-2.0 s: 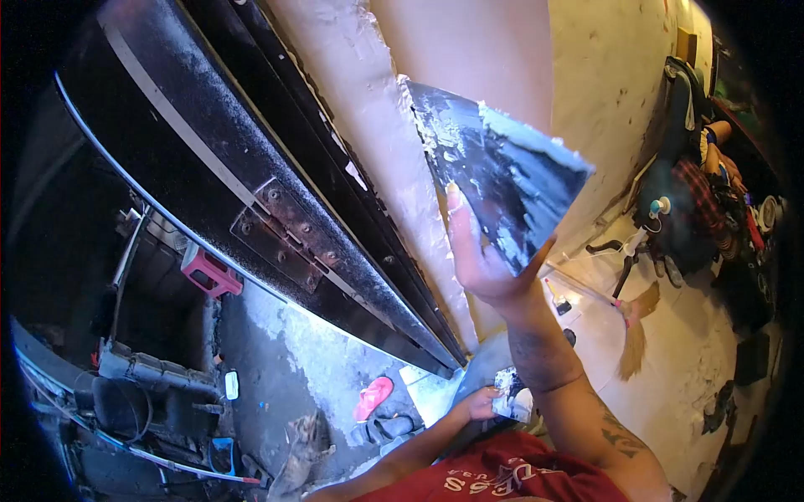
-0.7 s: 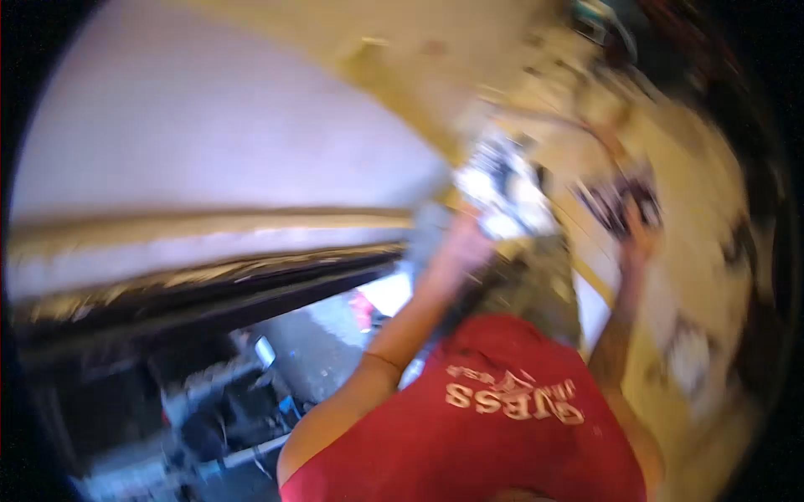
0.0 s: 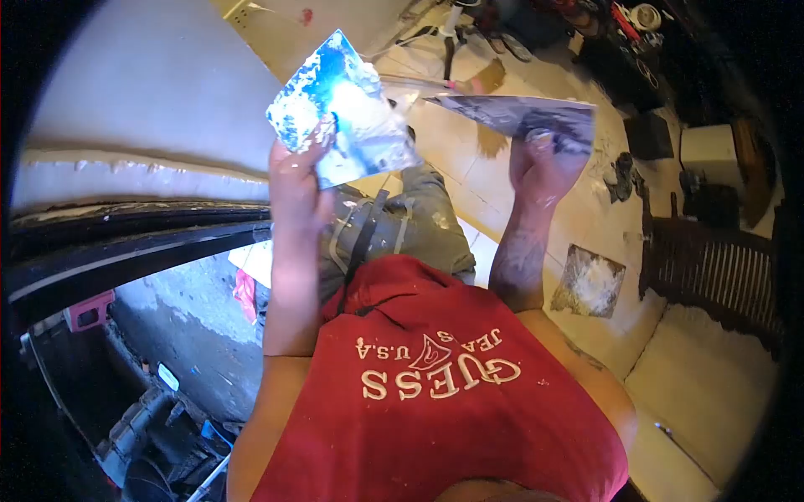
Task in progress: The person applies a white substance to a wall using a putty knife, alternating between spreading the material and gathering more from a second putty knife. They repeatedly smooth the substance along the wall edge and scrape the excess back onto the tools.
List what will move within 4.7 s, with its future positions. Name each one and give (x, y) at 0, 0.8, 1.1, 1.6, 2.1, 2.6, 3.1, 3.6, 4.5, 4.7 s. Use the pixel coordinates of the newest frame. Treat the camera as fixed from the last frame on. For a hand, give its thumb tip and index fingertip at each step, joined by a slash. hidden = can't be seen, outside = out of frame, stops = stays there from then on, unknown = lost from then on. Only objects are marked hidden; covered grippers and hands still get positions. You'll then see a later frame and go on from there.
dark metal putty blade: (521, 118) (508, 108) (454, 127) (429, 153) (449, 149) (458, 156) (387, 182) (366, 166) (397, 166) (396, 171)
shiny putty blade with white putty: (342, 113) (330, 121) (334, 126) (338, 131) (360, 182) (328, 183) (338, 172) (331, 182) (359, 157) (342, 144)
left hand: (319, 133)/(316, 106) (323, 137)/(313, 112) (331, 140)/(319, 118) (341, 140)/(331, 124) (350, 191)/(347, 172) (323, 197)/(319, 178) (329, 177)/(332, 160) (323, 185)/(328, 173) (350, 144)/(352, 145) (331, 137)/(335, 136)
right hand: (532, 136)/(545, 110) (509, 127)/(527, 109) (458, 147)/(478, 123) (439, 165)/(444, 147) (456, 159)/(455, 139) (482, 161)/(468, 146) (426, 195)/(377, 172) (397, 170)/(359, 155) (400, 166)/(383, 158) (402, 169)/(388, 153)

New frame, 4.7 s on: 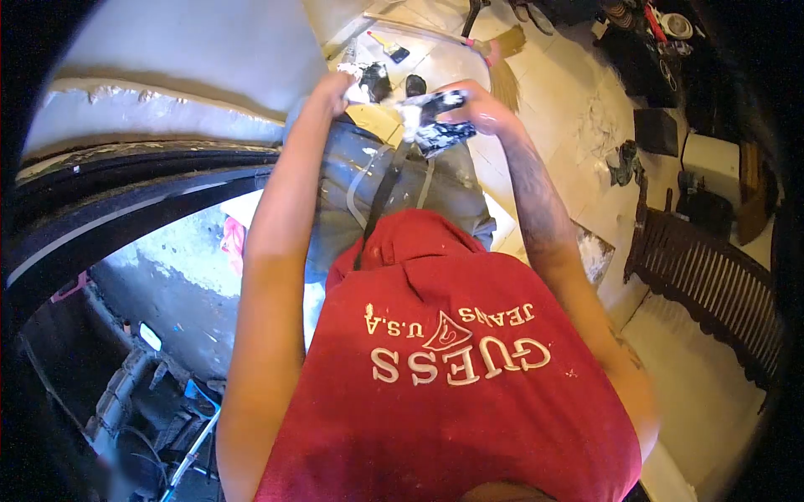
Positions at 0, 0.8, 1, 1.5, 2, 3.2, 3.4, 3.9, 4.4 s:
dark metal putty blade: (437, 122) (465, 125) (460, 134) (428, 157) (422, 158) (445, 158) (411, 177) (433, 176) (419, 197)
shiny putty blade with white putty: (367, 85) (360, 119) (385, 114) (362, 114) (323, 153) (321, 141) (337, 140) (316, 137) (344, 129)
left hand: (356, 77)/(359, 76) (349, 128)/(347, 108) (372, 122)/(370, 99) (368, 121)/(364, 102) (317, 156)/(309, 137) (311, 153)/(302, 132) (334, 144)/(326, 125) (310, 146)/(298, 123) (344, 130)/(333, 115)
right hand: (444, 121)/(430, 101) (470, 155)/(466, 106) (457, 166)/(465, 108) (451, 174)/(417, 152) (456, 176)/(408, 149) (459, 175)/(423, 151) (443, 193)/(401, 168) (464, 185)/(419, 174) (460, 195)/(414, 186)

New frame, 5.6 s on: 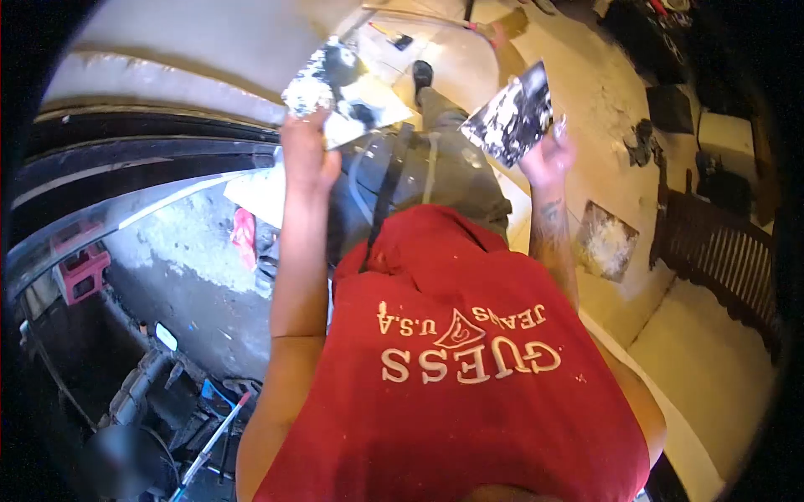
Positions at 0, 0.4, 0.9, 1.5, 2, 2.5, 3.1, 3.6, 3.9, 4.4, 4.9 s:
dark metal putty blade: (511, 115) (501, 106) (507, 62) (493, 11) (391, 103) (379, 78) hidden hidden hidden hidden hidden
shiny putty blade with white putty: (344, 94) (328, 90) (330, 89) (330, 57) (325, 83) (294, 77) (337, 127) (338, 122) stops
left hand: (324, 106)/(324, 84) (311, 98)/(303, 78) (324, 98)/(316, 81) (318, 69)/(309, 52) (323, 81)/(319, 64) (286, 78)/(278, 63) (337, 121)/(337, 108) stops
right hand: (557, 125)/(531, 93) (531, 104)/(513, 77) (534, 75)/(513, 35) (524, 37)/outside (432, 105)/(378, 89) (421, 88)/(355, 75) unknown

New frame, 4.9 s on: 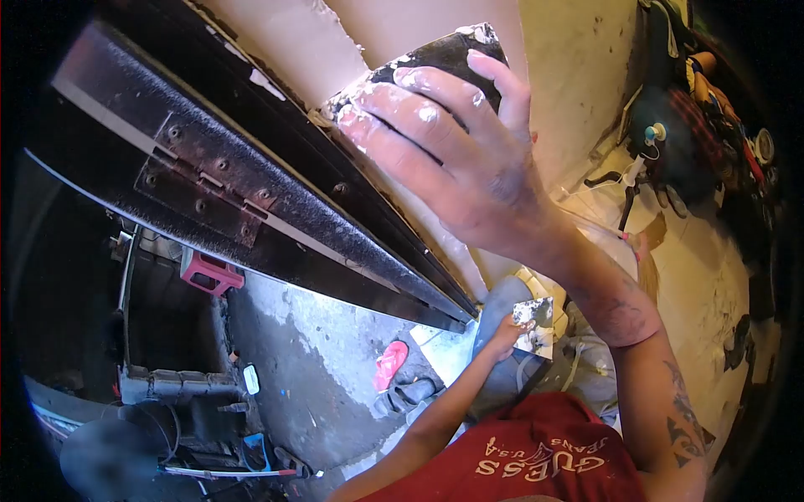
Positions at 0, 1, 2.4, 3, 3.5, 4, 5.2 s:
dark metal putty blade: (421, 88) (414, 99) (450, 101) (476, 213) (410, 111) (580, 279) (581, 355)
shiny putty blade with white putty: (534, 326) (533, 326) (533, 326) (532, 328) (531, 327) (521, 320) (540, 310)
left hand: (533, 323)/(535, 313) (534, 321)/(536, 312) (534, 323)/(536, 312) (534, 325)/(537, 314) (530, 323)/(533, 312) (506, 323)/(507, 311) (537, 313)/(533, 296)
right hand: (406, 159)/(366, 131) (405, 159)/(365, 138) (457, 144)/(417, 110) (466, 251)/(446, 241) (401, 149)/(356, 134) (580, 308)/(582, 255) (598, 364)/(577, 350)

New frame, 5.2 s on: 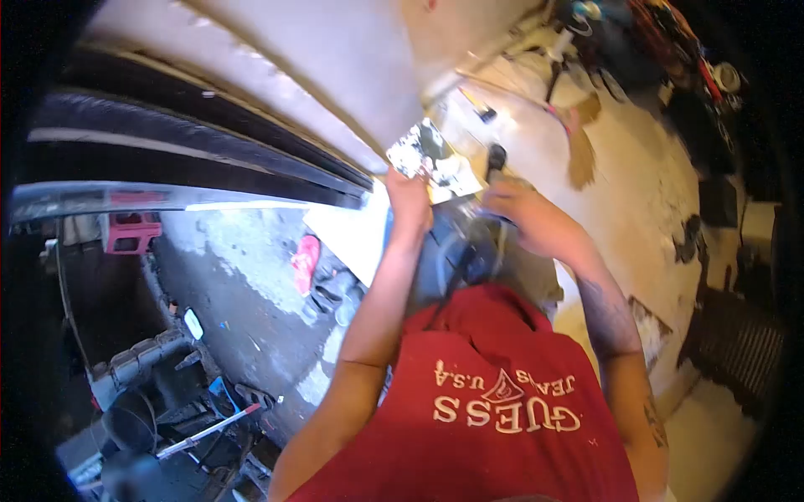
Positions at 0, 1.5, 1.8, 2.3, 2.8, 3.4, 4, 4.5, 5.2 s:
dark metal putty blade: (492, 213) (239, 11) outside (284, 53) outside (528, 135) (500, 186) (516, 165) (488, 184)
shiny putty blade with white putty: (431, 162) (429, 194) (429, 191) (431, 195) (428, 190) (420, 171) (446, 164) (448, 152) (430, 150)
left hand: (427, 166)/(419, 147) (426, 194)/(424, 178) (426, 193)/(425, 179) (427, 196)/(425, 178) (425, 196)/(424, 177) (411, 179)/(407, 163) (438, 169)/(435, 149) (441, 160)/(434, 138) (430, 151)/(419, 139)
right hand: (519, 226)/(485, 207) (252, 48)/(204, 40) (165, 36)/(125, 39) (281, 98)/(255, 88) (157, 43)/(126, 42) (545, 167)/(543, 101) (508, 208)/(485, 178) (517, 203)/(519, 142) (505, 194)/(478, 172)

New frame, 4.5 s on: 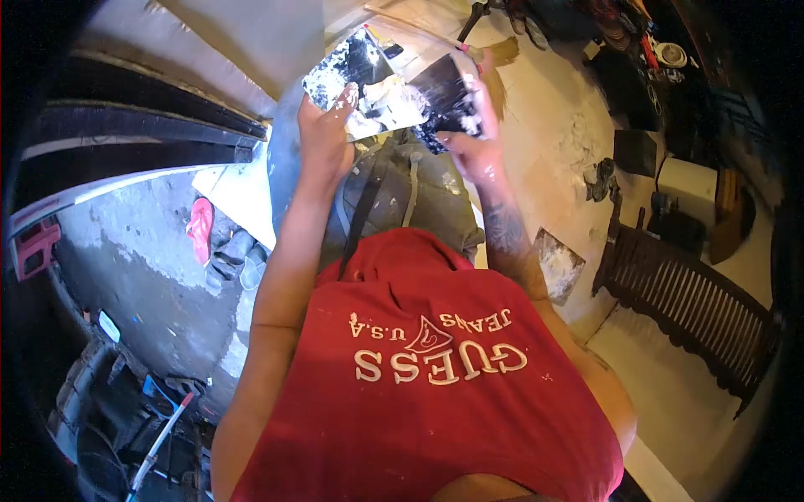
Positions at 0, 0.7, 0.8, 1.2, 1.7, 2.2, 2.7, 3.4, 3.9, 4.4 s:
dark metal putty blade: (446, 100) (409, 121) (398, 122) (423, 105) (399, 102) outside hidden hidden hidden hidden
shiny putty blade with white putty: (362, 85) (340, 84) (339, 86) (323, 70) (325, 70) (332, 109) (337, 125) (341, 123) (343, 128) (349, 129)
left hand: (353, 94)/(345, 70) (340, 85)/(326, 71) (337, 88)/(324, 75) (323, 74)/(308, 59) (329, 75)/(314, 61) (326, 106)/(315, 94) (336, 126)/(331, 109) (341, 124)/(336, 109) stops
right hand: (444, 143)/(452, 76) (427, 133)/(398, 108) (428, 138)/(389, 116) (448, 131)/(412, 96) (431, 126)/(389, 96) (409, 29)/outside unknown

